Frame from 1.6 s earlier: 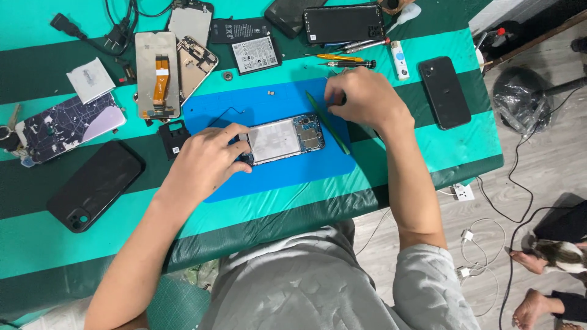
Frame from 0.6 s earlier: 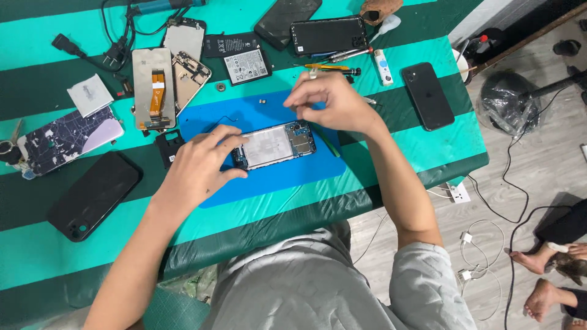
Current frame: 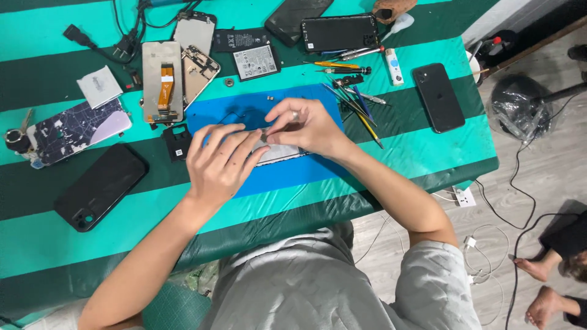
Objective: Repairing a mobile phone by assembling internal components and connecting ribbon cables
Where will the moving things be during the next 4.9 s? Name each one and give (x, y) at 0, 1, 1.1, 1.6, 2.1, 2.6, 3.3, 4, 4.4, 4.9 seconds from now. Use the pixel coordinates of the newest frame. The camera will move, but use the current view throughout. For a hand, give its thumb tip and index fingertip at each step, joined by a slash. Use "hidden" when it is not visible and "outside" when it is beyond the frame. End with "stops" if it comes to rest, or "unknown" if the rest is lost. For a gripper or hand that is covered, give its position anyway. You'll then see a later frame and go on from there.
left hand: (265, 143)/(261, 132) (269, 138)/(260, 129) (269, 141)/(261, 131) (270, 145)/(264, 132) (271, 148)/(264, 135) (268, 141)/(260, 134) (256, 148)/(259, 139) (259, 153)/(261, 151) (256, 140)/(259, 143) (251, 135)/(256, 137)
right hand: (267, 142)/(264, 119) (262, 139)/(261, 112) (262, 141)/(259, 113) (263, 147)/(256, 120) (262, 149)/(254, 115) (263, 144)/(259, 112) (267, 143)/(264, 109) (267, 158)/(260, 120) (266, 140)/(268, 104) (263, 143)/(263, 110)

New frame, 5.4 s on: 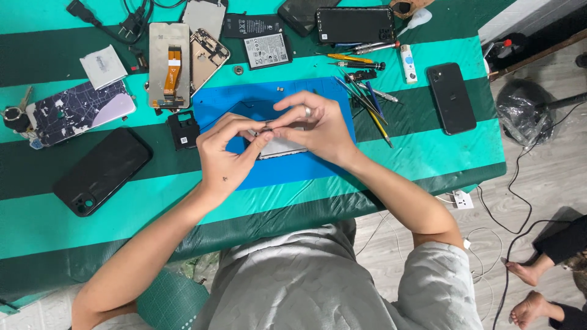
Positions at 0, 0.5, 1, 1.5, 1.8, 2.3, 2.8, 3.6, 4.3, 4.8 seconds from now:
left hand: (269, 129)/(266, 126) (263, 130)/(263, 128) (259, 131)/(261, 132) (257, 130)/(260, 132) (256, 128)/(261, 131) (259, 126)/(258, 122) (260, 130)/(260, 131) (261, 133)/(268, 132) (257, 132)/(265, 133) (253, 130)/(274, 138)
right hand: (271, 137)/(272, 108) (268, 137)/(274, 116) (265, 139)/(273, 123) (264, 137)/(272, 117) (263, 136)/(270, 119) (267, 125)/(260, 124) (273, 131)/(271, 134) (268, 136)/(268, 137) (273, 135)/(276, 138) (275, 131)/(275, 140)

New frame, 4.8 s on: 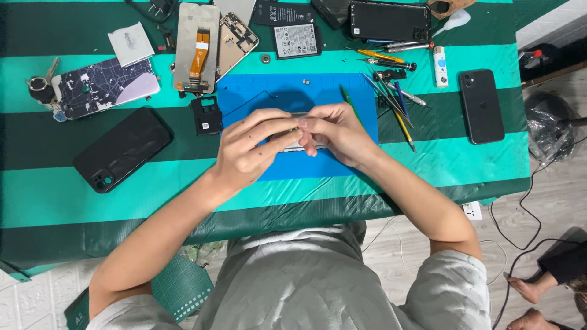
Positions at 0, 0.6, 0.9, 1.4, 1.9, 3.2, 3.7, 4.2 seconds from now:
tiny camera module: (306, 82) (306, 82) (306, 82) (306, 82) (306, 82) (306, 82) (321, 78) (323, 77)
small grey foil sticker: (298, 126) (296, 124) (298, 123) (297, 123) (358, 60) hidden hidden hidden
left hand: (285, 122)/(305, 133) (292, 125)/(296, 119) (290, 124)/(299, 122) (294, 124)/(299, 112) (289, 122)/(290, 111) (267, 108)/(273, 92) (294, 127)/(291, 105) (303, 150)/(299, 110)
right hand: (301, 124)/(299, 133) (302, 119)/(301, 128) (299, 123)/(299, 128) (300, 124)/(299, 127) (361, 58)/(364, 58) (311, 90)/(304, 85) (319, 79)/(319, 75) (321, 77)/(321, 73)

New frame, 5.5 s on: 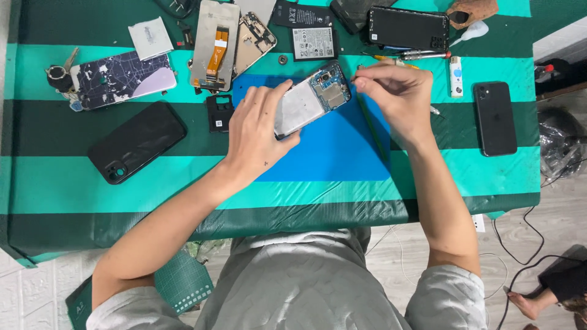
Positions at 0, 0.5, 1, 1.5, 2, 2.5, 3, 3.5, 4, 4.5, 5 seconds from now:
opened phone chassis with circuit board: (299, 105) (292, 108) (280, 125) (278, 132) (277, 133) (276, 134) (276, 135) (275, 136) (275, 138) (281, 136) (282, 137)
tiny camera module: (354, 78) (336, 91) (325, 119) (322, 130) (320, 134) (319, 135) (319, 134) (319, 136) (320, 138) hidden hidden
left hand: (301, 127)/(287, 84) (286, 132)/(296, 83) (313, 139)/(314, 94) (315, 128)/(316, 111) (314, 130)/(315, 114) (313, 129)/(314, 115) (314, 129)/(316, 114) (315, 133)/(315, 119) (315, 135)/(319, 121) (318, 138)/(322, 121) (319, 136)/(325, 124)
right hand: (354, 81)/(356, 77) (339, 96)/(339, 89) (328, 120)/(326, 113) (321, 134)/(325, 127) (320, 136)/(324, 133) (321, 138)/(323, 134) (321, 137)/(323, 133) (320, 139)/(325, 134) (321, 140)/(328, 132) (319, 140)/(326, 124) (321, 138)/(330, 123)

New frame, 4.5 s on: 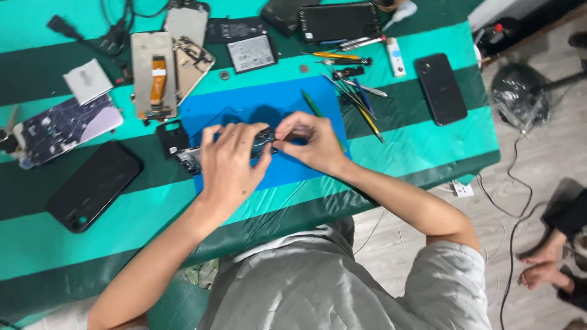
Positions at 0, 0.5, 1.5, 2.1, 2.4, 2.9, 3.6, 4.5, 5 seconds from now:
opened phone chassis with circuit board: (229, 151) (228, 152) (248, 145) (257, 149) (257, 151) (256, 150) (261, 150) (267, 148) (263, 145)
green plastic pry tool: (315, 107) (315, 107) (315, 107) (315, 107) (315, 107) (315, 107) (321, 107) (320, 94) (331, 56)
left hand: (268, 145)/(266, 128) (269, 143)/(270, 131) (259, 158)/(259, 115) (275, 165)/(268, 124) (271, 166)/(269, 126) (271, 167)/(269, 123) (271, 167)/(272, 126) (278, 165)/(271, 125) (280, 163)/(262, 119)
right hand: (274, 146)/(277, 129) (274, 144)/(277, 128) (335, 80)/(328, 70) (344, 73)/(337, 67) (341, 91)/(328, 95) (336, 106)/(328, 115) (325, 114)/(317, 101) (323, 95)/(305, 84) (336, 59)/(329, 51)

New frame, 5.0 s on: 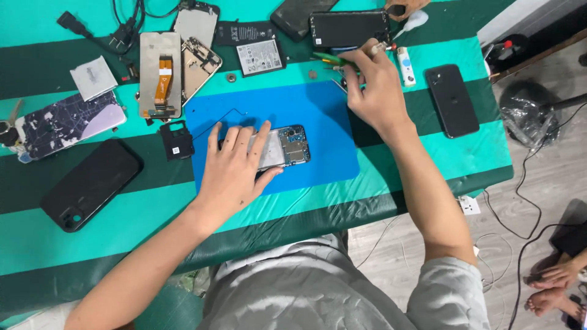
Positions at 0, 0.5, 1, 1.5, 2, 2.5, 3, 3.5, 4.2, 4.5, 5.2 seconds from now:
opened phone chassis with circuit board: (266, 149) (268, 150) (268, 149) (267, 152) (262, 153) (267, 155) (269, 155) (269, 156) (269, 156) (265, 150) (254, 139)
green plastic pry tool: (341, 62) (328, 98) (326, 114) (318, 124) (311, 121) (303, 118) (294, 115) (294, 115) (294, 115) hidden hidden
left hand: (282, 169)/(267, 123) (278, 167)/(267, 124) (279, 166)/(268, 125) (276, 169)/(269, 125) (265, 177)/(264, 122) (264, 174)/(272, 134) (263, 173)/(275, 138) (262, 173)/(276, 137) (264, 171)/(276, 135) (264, 169)/(271, 121) (249, 154)/(270, 127)
right hand: (346, 66)/(340, 57) (327, 99)/(324, 97) (323, 119)/(321, 115) (320, 131)/(317, 123) (301, 168)/(294, 122) (299, 139)/(285, 135) (300, 141)/(287, 137) (307, 142)/(287, 137) (313, 144)/(283, 133) (302, 168)/(279, 123) (291, 146)/(272, 109)

